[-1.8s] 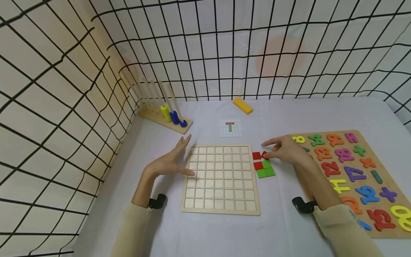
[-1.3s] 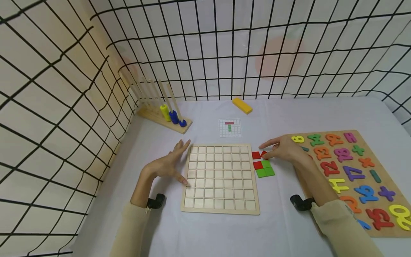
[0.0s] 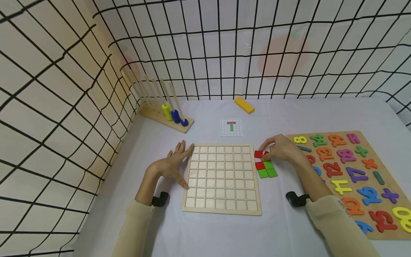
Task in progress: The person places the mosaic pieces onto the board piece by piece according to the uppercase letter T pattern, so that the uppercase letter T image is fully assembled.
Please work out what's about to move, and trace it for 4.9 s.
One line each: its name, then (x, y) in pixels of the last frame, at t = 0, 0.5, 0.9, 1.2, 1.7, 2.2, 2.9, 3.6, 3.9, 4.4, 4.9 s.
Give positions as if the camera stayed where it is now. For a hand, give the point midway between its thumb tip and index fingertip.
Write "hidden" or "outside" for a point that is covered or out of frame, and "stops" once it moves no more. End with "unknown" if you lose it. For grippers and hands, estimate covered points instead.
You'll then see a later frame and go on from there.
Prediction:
red square mosaic tile: (258, 154) (246, 152) (232, 156) (230, 156) stops
right hand: (263, 155) (250, 152) (237, 156) (234, 157) (234, 157) (236, 152) (269, 153) (267, 152) (270, 153) (269, 153) (267, 151)

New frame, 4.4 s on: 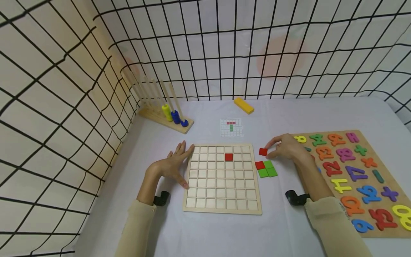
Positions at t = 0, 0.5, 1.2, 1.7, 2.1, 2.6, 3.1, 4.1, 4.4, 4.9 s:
red square mosaic tile: (263, 151) (262, 150) (226, 152) (220, 155) stops
red square mosaic tile: (260, 165) (260, 165) (260, 165) (260, 165) (260, 165) (260, 165) (260, 165) (258, 165) (259, 165) (260, 154)
right hand: (268, 153) (266, 151) (231, 153) (226, 157) (226, 158) (225, 158) (242, 145) (260, 164) (260, 166) (261, 155)

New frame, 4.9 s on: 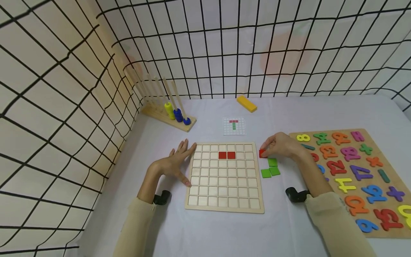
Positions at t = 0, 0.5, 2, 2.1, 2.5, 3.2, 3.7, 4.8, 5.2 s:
red square mosaic tile: (263, 153) (262, 153) (241, 147) (231, 150) (216, 154) stops
right hand: (263, 154) (266, 154) (246, 148) (236, 151) (221, 156) (219, 157) (217, 157) (264, 150) (276, 160)

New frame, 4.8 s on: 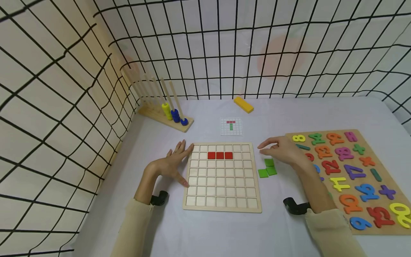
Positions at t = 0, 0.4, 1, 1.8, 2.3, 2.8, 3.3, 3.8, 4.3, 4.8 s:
green square mosaic tile: (269, 162) (269, 162) (268, 159) (265, 156) (257, 151) (225, 161) (220, 163) stops
right hand: (261, 150) (273, 160) (270, 160) (270, 157) (261, 153) (231, 163) (226, 165) (225, 166) (223, 161) (252, 158)

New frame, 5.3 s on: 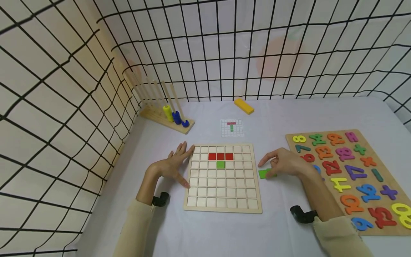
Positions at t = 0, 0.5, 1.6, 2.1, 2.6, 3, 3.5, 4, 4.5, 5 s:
green square mosaic tile: (263, 173) (263, 172) (229, 169) (222, 172) stops
right hand: (264, 172) (267, 173) (234, 171) (227, 175) (226, 175) (227, 175) (224, 175) (239, 163) (272, 165) (274, 172)

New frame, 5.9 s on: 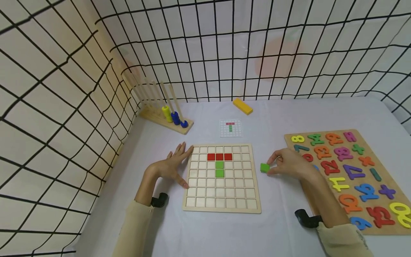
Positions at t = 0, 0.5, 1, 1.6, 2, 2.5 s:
green square mosaic tile: (265, 168) (232, 169) (219, 182) stops
right hand: (269, 169) (238, 172) (226, 184) stops

